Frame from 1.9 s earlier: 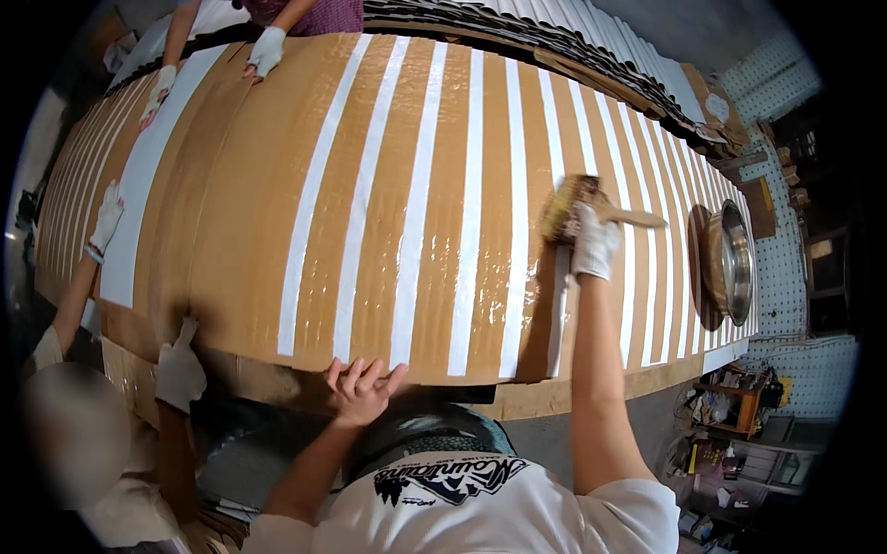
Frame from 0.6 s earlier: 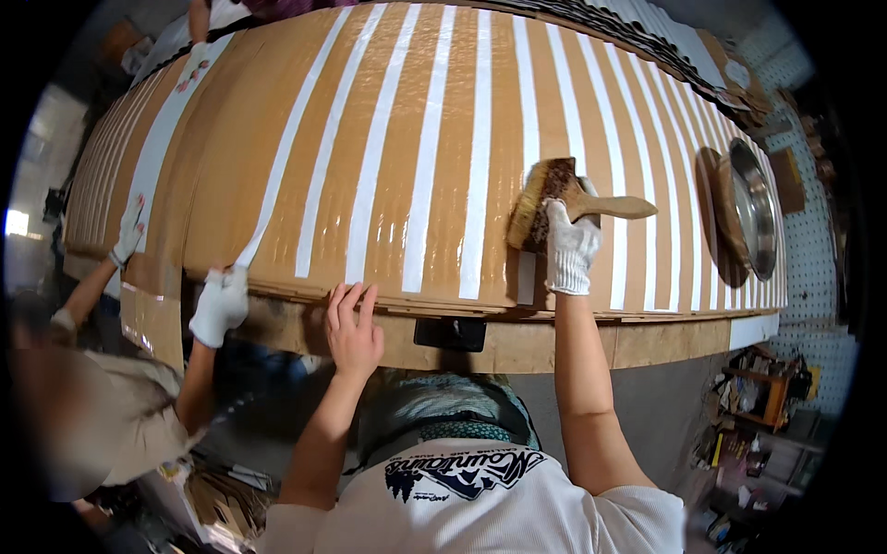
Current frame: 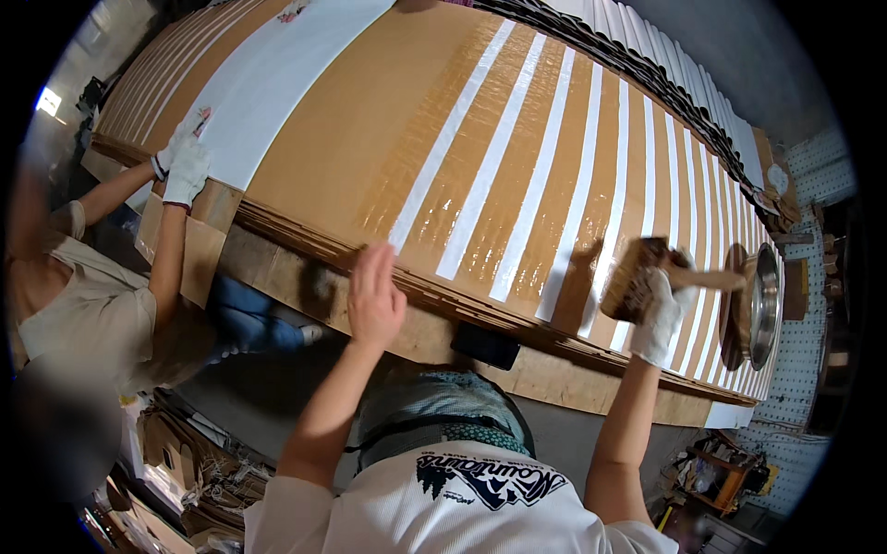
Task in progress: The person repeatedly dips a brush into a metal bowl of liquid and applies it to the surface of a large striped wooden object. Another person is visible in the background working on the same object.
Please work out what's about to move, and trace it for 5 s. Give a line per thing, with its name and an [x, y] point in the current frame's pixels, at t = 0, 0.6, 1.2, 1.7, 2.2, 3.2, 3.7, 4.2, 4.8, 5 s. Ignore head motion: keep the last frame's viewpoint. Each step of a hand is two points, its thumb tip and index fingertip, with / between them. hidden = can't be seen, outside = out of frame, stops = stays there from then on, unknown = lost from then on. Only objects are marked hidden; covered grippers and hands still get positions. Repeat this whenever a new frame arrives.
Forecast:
wide wooden-handled brush: [654, 278] [430, 188] [629, 289] [418, 178] [547, 256] [654, 245] [657, 202] [671, 267] [759, 311] [749, 305]
left hand: [389, 284]/[390, 247] [357, 264]/[362, 234] [354, 264]/[361, 228] [387, 279]/[394, 258] [378, 278]/[386, 253] [449, 288]/[391, 279] [440, 295]/[391, 288] [417, 286]/[364, 256] [530, 337]/[524, 310] [561, 363]/[563, 334]
right hand: [660, 264]/[682, 249] [415, 190]/[430, 163] [630, 275]/[645, 267] [400, 179]/[421, 145] [535, 261]/[549, 236] [650, 251]/[656, 227] [663, 196]/[665, 185] [676, 268]/[676, 251] [765, 311]/[765, 305] [754, 305]/[751, 296]

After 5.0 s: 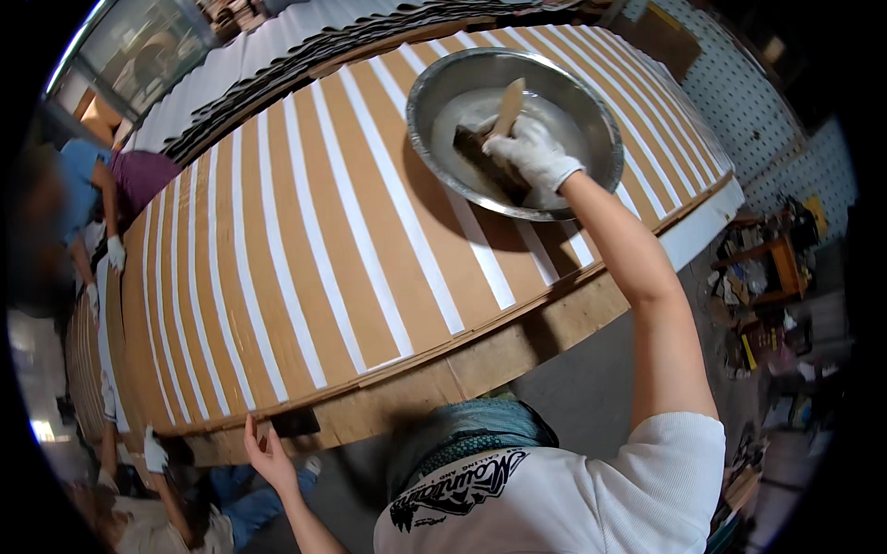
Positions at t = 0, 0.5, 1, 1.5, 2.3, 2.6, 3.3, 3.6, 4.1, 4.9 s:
wide wooden-handled brush: [493, 150] [550, 120] [248, 266] [226, 191] [224, 327] [240, 325] [269, 342] [274, 302] [280, 302] [250, 192]
left hand: [269, 433]/[247, 415] [283, 444]/[262, 427] [279, 430]/[271, 405] [290, 439]/[288, 417] [282, 435]/[278, 411] [279, 434]/[272, 403] [270, 397]/[246, 401] [277, 401]/[246, 404] [287, 405]/[255, 406] [292, 425]/[252, 421]
right hand: [491, 144]/[492, 134] [561, 99]/[563, 94] [250, 260]/[245, 236] [235, 189]/[229, 173] [236, 315]/[213, 311] [245, 329]/[231, 322] [288, 327]/[264, 323] [287, 318]/[286, 301] [297, 307]/[298, 288] [258, 176]/[250, 174]

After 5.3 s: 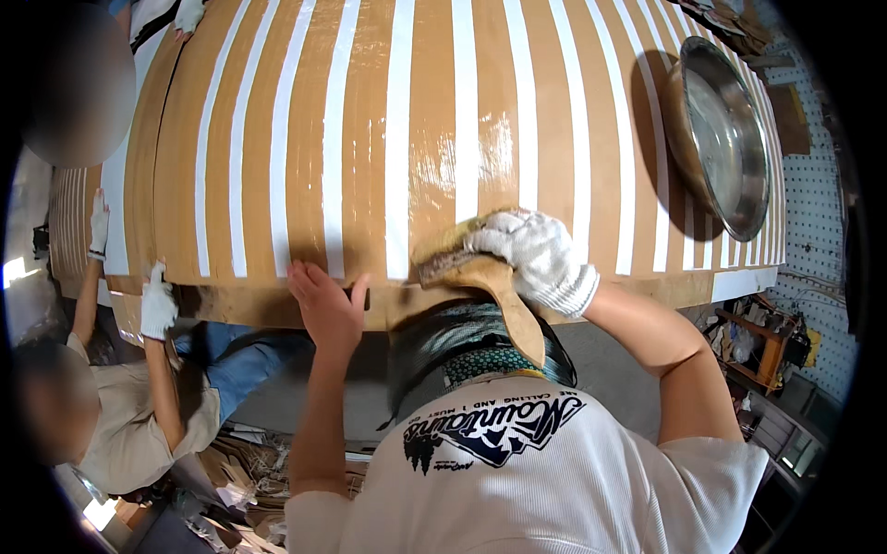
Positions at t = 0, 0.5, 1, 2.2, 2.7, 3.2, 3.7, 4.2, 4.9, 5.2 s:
wide wooden-handled brush: [474, 266] [499, 255] [379, 274] [487, 38] outside outside outside outside outside outside
left hand: [362, 277]/[310, 262] [353, 299]/[320, 266] [293, 286]/[277, 263] [347, 278]/[282, 270] [355, 295]/[298, 291] [357, 302]/[292, 286] [360, 308]/[298, 296] [372, 303]/[303, 284] [360, 293]/[294, 281] [365, 294]/[302, 285]
right hand: [485, 246]/[473, 228] [521, 252]/[515, 236] [410, 267]/[389, 249] [509, 59]/[525, 33] outside outside outside outside outside outside

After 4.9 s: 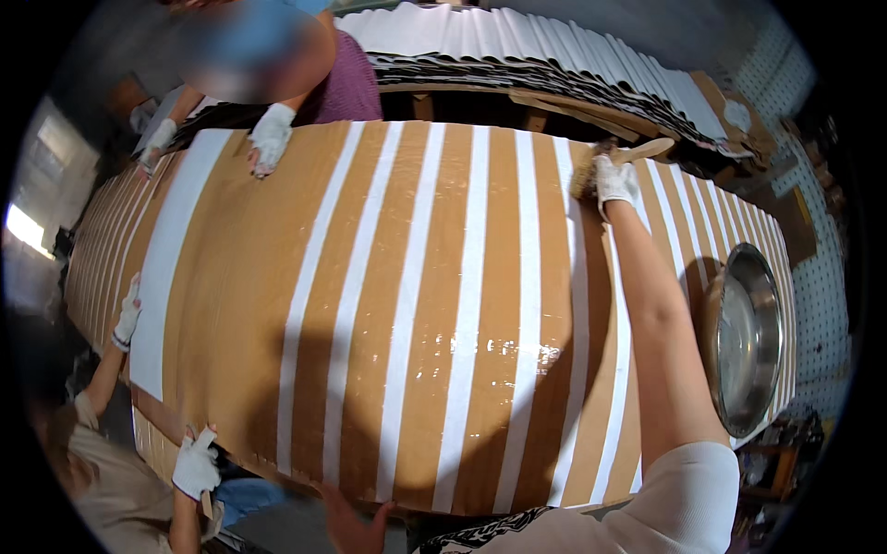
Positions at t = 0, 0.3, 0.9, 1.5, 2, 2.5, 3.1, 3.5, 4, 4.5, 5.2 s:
wide wooden-handled brush: [601, 163] [398, 148] [612, 213] [605, 277] [449, 343] [400, 415] [509, 440] [456, 438] [664, 508] outside [760, 454]
large metal bowl: [744, 339] [744, 339] [744, 339] [744, 339] [744, 339] [744, 339] [744, 339] [744, 339] [744, 339] [744, 339] [726, 337]
left hand: [395, 505]/[330, 480] [398, 503]/[336, 482] [395, 495]/[328, 473] [396, 493]/[323, 474] [383, 497]/[330, 476] [324, 494]/[306, 473] [333, 506]/[329, 489] [335, 492]/[337, 475] [432, 521]/[431, 510] [679, 470]/[668, 444] [687, 362]/[672, 360]
right hand: [593, 151]/[606, 153] [390, 162]/[406, 160] [597, 198]/[604, 196] [597, 270]/[609, 258] [447, 356]/[471, 318] [400, 426]/[418, 403] [490, 451]/[505, 432] [446, 459]/[466, 439] [668, 510]/[671, 499] outside [772, 449]/[768, 436]

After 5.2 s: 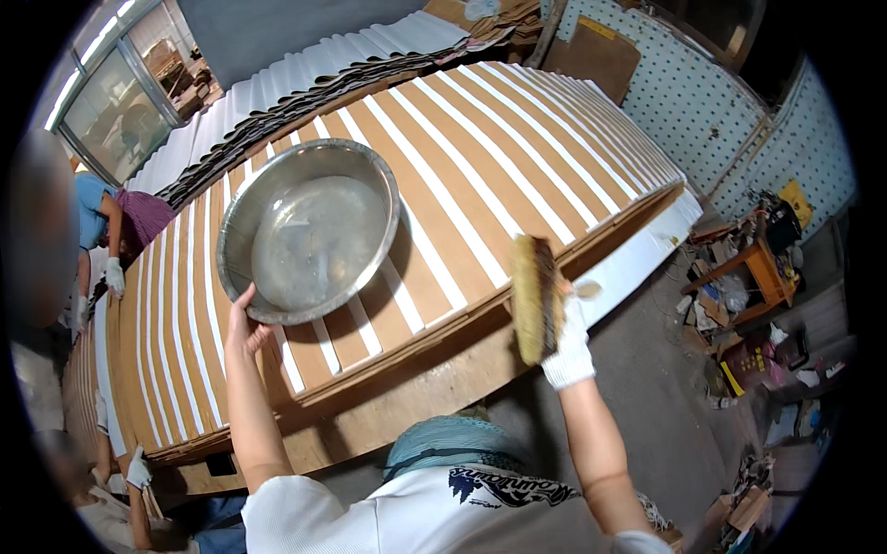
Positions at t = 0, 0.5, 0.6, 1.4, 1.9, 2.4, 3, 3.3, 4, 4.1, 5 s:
wide wooden-handled brush: [542, 298] [379, 209] [393, 207] [595, 125] [569, 117] [579, 126] [389, 136] [254, 271] [208, 354] [213, 348] [200, 219]
large metal bowl: [308, 231] [315, 228] [324, 220] [530, 135] stops
left hand: [250, 282]/[269, 285] [259, 322]/[257, 313] [264, 326]/[260, 313] [502, 184]/[482, 184] [471, 203]/[460, 210] [446, 410]/[449, 430] [398, 553]/[429, 553] [341, 540]/[346, 535] [240, 439]/[228, 420] [240, 439]/[233, 419] [267, 458]/[256, 446]
right hand: [567, 279]/[536, 268] [403, 192]/[385, 197] [412, 190]/[395, 193] [615, 116]/[597, 116] [567, 110]/[577, 111] [583, 102]/[582, 106] [392, 114]/[393, 122] [246, 254]/[248, 240] [216, 355]/[208, 335] [222, 350]/[218, 331] [196, 211]/[196, 204]

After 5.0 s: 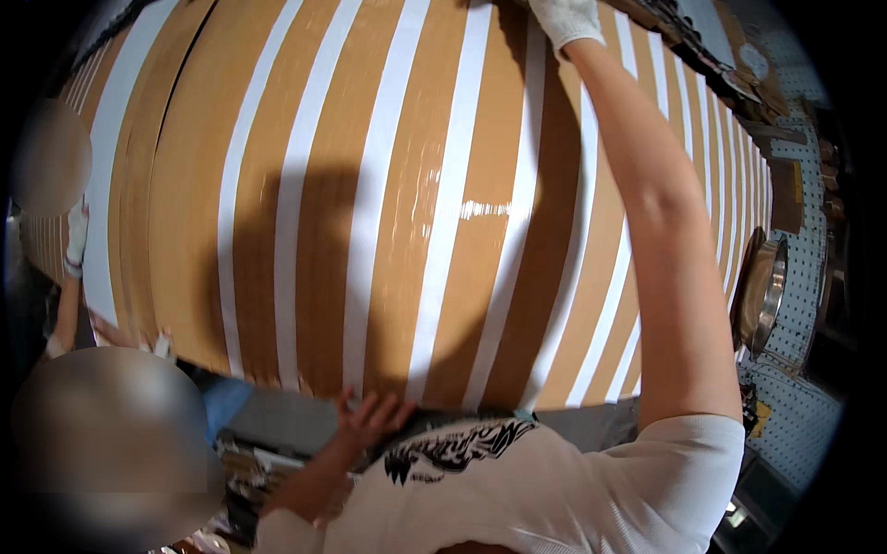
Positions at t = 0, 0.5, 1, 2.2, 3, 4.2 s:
wide wooden-handled brush: [513, 4] [443, 394] [487, 385] outside [565, 365] [616, 116]
left hand: [403, 409]/[409, 403] [390, 396]/[412, 384] [392, 403]/[420, 389] [423, 415]/[436, 406] [419, 396]/[448, 382] [425, 402]/[438, 393]
right hand: outside [478, 375]/[444, 366] [523, 379]/[507, 362] [575, 4]/outside [593, 353]/[580, 346] [623, 144]/[648, 129]

